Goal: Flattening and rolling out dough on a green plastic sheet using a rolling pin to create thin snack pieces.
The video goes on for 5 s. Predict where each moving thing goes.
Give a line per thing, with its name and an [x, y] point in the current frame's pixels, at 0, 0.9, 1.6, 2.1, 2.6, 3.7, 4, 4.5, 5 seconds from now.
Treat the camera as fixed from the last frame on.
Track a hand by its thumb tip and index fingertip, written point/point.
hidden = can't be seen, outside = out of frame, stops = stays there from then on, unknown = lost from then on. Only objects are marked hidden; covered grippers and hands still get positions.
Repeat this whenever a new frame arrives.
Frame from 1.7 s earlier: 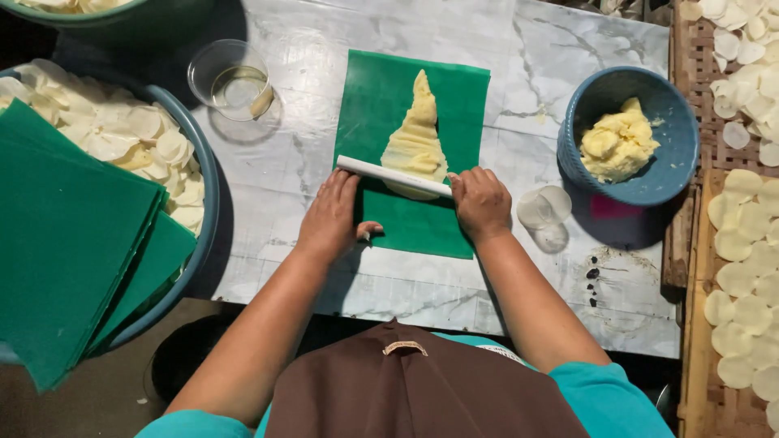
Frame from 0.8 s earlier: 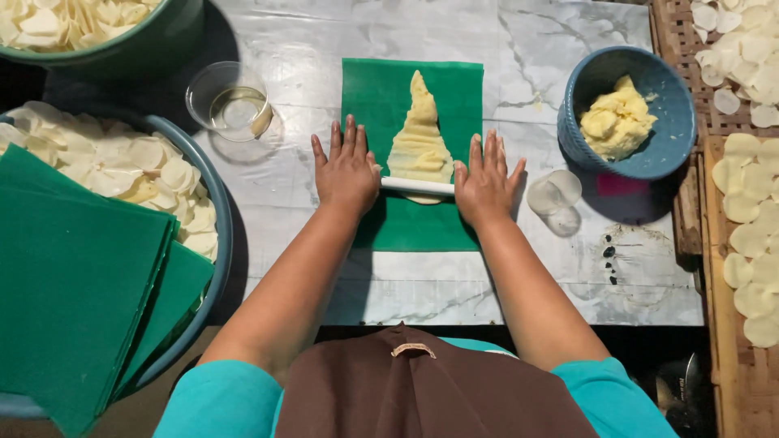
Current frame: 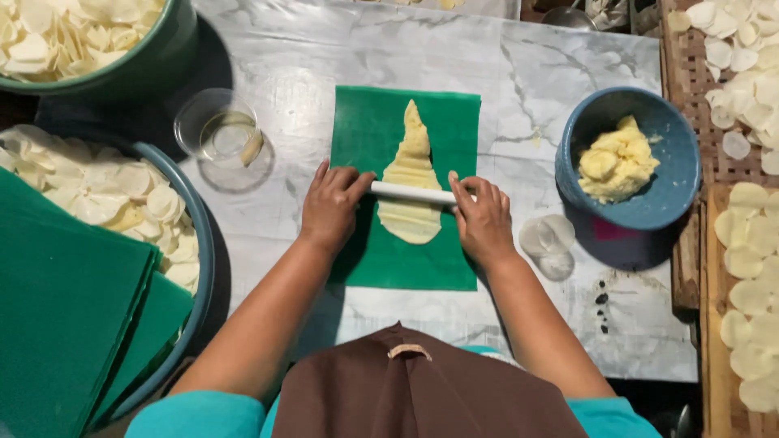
white rolling pin: [411, 193] [414, 192] [414, 176] [413, 182] [414, 202] [411, 216] [410, 233] [413, 196] [410, 190]
flattened strip of yellow dough: [411, 179] [410, 163] [407, 170] [410, 168] [412, 165] [410, 167] stops
left hand: [362, 191]/[371, 178] [407, 263]/[385, 216] [407, 267]/[387, 218] [387, 248]/[385, 222] [378, 170]/[367, 138] [369, 174]/[352, 131] [381, 219]/[365, 175] [367, 187]/[384, 174] [372, 143]/[363, 114]
right hand: [453, 210]/[448, 178] [389, 210]/[392, 177] [385, 169]/[378, 143] [443, 186]/[434, 149] [432, 211]/[442, 169] [446, 190]/[469, 164] [438, 231]/[456, 194] [446, 210]/[440, 188] [444, 166]/[454, 142]

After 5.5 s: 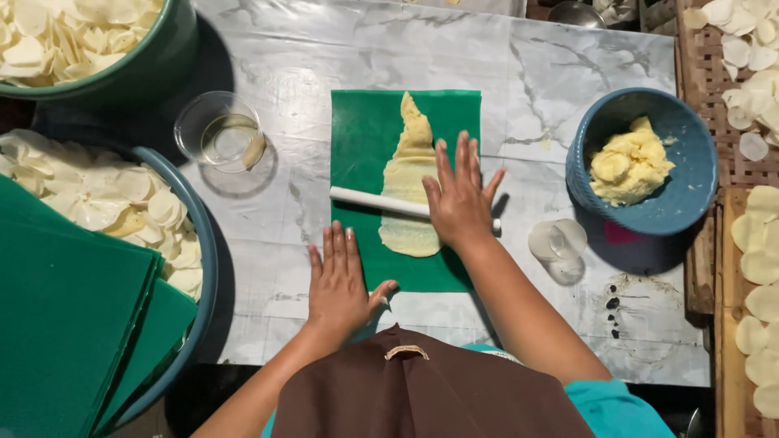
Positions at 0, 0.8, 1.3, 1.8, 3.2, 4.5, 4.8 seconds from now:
white rolling pin: [415, 209] [428, 226] [426, 238] [424, 250] [422, 218] [428, 132] [428, 135]
flattened strip of yellow dough: [413, 181] [428, 179] [432, 180] [433, 180] [424, 181] [427, 183] [427, 188]
left hand: [396, 285]/[349, 232] [401, 271]/[372, 237] [398, 273]/[374, 255] [364, 259]/[359, 259] [378, 230]/[379, 189] [403, 106]/[391, 73] [395, 107]/[386, 74]
right hand: [426, 178]/[440, 144] [429, 204]/[432, 173] [421, 228]/[430, 194] [417, 260]/[430, 223] [445, 236]/[455, 199] [450, 114]/[469, 130] [452, 104]/[468, 121]

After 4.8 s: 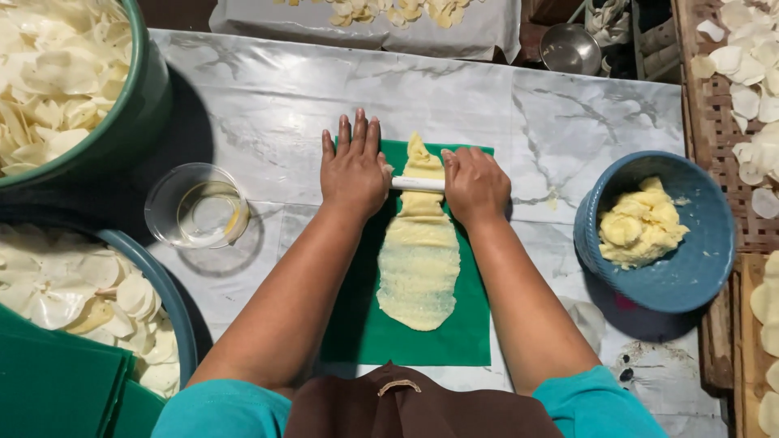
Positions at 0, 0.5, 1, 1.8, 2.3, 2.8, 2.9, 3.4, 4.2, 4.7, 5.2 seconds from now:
white rolling pin: [419, 184] [422, 195] [423, 203] [421, 223] [418, 216] [414, 221] [415, 230] [411, 209] [416, 168] [426, 169] [419, 175]
flattened strip of yellow dough: [420, 240] [422, 239] [421, 240] [419, 247] [418, 242] [418, 242] [413, 251] [409, 252] [413, 238] [418, 241] [412, 238]
left hand: [383, 157]/[373, 122] [389, 157]/[380, 117] [390, 160]/[379, 118] [386, 184]/[379, 145] [383, 175]/[368, 136] [403, 273]/[361, 223] [407, 309]/[370, 259] stops
right hand: [442, 154]/[460, 168] [463, 161]/[463, 179] [462, 162]/[462, 193] [454, 198]/[461, 218] [451, 190]/[478, 160] [438, 210]/[458, 178] [383, 226]/[390, 189] [375, 169]/[401, 129] [380, 128]/[392, 93] [392, 128]/[409, 91] [392, 196]/[407, 158]

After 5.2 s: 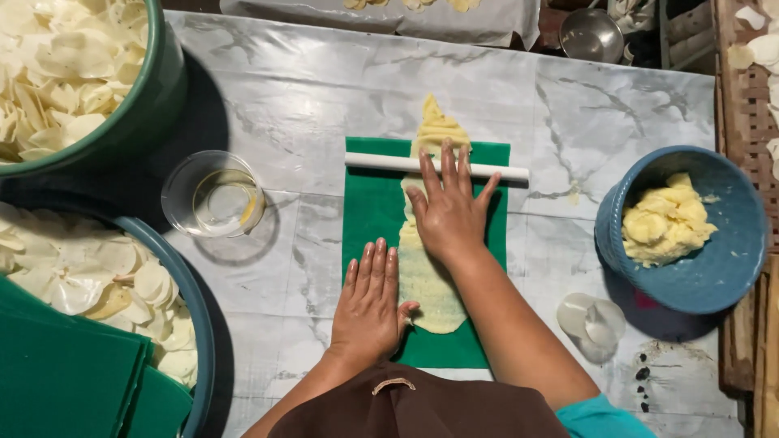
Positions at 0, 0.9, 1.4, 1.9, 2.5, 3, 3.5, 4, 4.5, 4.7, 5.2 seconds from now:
white rolling pin: [437, 167] [445, 141] [440, 137] [429, 165] [429, 165] [429, 165] [429, 165] [429, 165] [420, 180] [434, 286] [437, 274]
small lump of yellow dough: hidden hidden hidden [433, 124] [444, 119] [491, 91] [432, 299] [435, 317] [419, 326] [424, 321] [430, 305]
left hand: [417, 300]/[390, 250] [415, 300]/[390, 249] [417, 299]/[390, 250] [413, 302]/[388, 253] [416, 301]/[390, 250] [414, 300]/[387, 250] [362, 294]/[369, 241] [442, 329]/[442, 285] [362, 287]/[358, 245] [393, 277]/[389, 234] [404, 244]/[389, 205]
right hand: [408, 188]/[423, 150] [460, 158]/[446, 132] [443, 98]/[449, 66] [459, 126]/[466, 102] [449, 133]/[456, 121] [501, 87]/[510, 84] [439, 304]/[439, 281] [463, 247]/[459, 241] [475, 210]/[469, 188] [468, 303]/[459, 275] [463, 259]/[478, 264]

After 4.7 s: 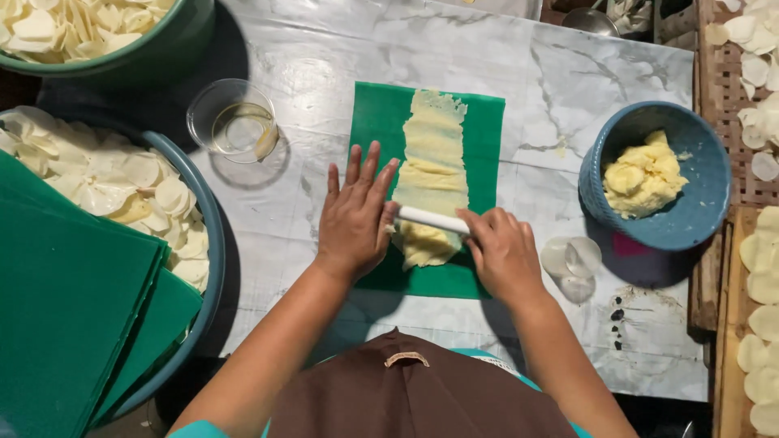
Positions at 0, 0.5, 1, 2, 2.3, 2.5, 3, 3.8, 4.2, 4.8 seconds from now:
white rolling pin: [436, 220] [439, 218] [431, 215] [427, 209] [429, 232] [427, 232] [437, 233] [432, 245] stops
flattened strip of yellow dough: [433, 174] [439, 167] [434, 167] [429, 162] [444, 182] [440, 185] [440, 185] [441, 188] stops
left hand: [397, 203]/[395, 159] [408, 185]/[395, 148] [393, 192]/[385, 155] [390, 275]/[372, 235] [394, 278]/[376, 237] [403, 289]/[373, 241] [401, 286]/[373, 240] [387, 226]/[375, 195] [399, 241]/[389, 206] [392, 225]/[384, 192]
right hand: [467, 243]/[460, 215] [465, 204]/[479, 210] [456, 216]/[476, 181] [424, 187]/[422, 160] [422, 219]/[422, 195] [466, 248]/[455, 224] [482, 262]/[460, 233] [453, 262]/[460, 234] [458, 269]/[455, 248] [453, 265]/[459, 239]

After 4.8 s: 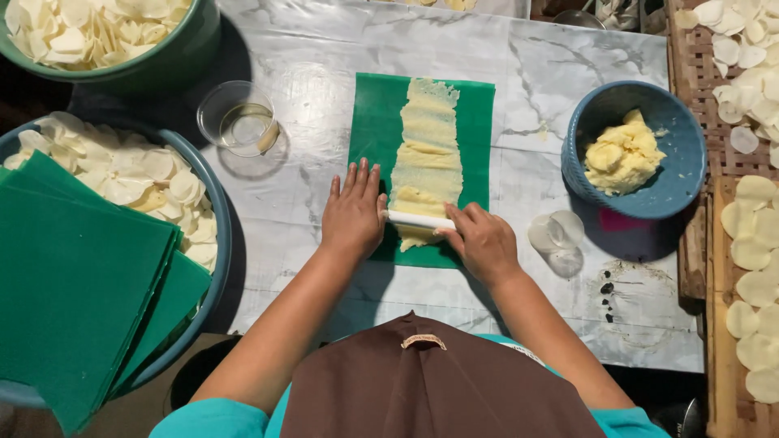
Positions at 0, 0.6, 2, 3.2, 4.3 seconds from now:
white rolling pin: [421, 220] [418, 224] [419, 203] [417, 213] [419, 244]
left hand: [384, 198]/[376, 168] [383, 207]/[375, 178] [390, 167]/[381, 132] [381, 198]/[373, 157] [379, 246]/[384, 211]
right hand: [442, 233]/[447, 208] [442, 235]/[438, 216] [442, 194]/[460, 168] [444, 216]/[462, 184] [445, 260]/[449, 227]

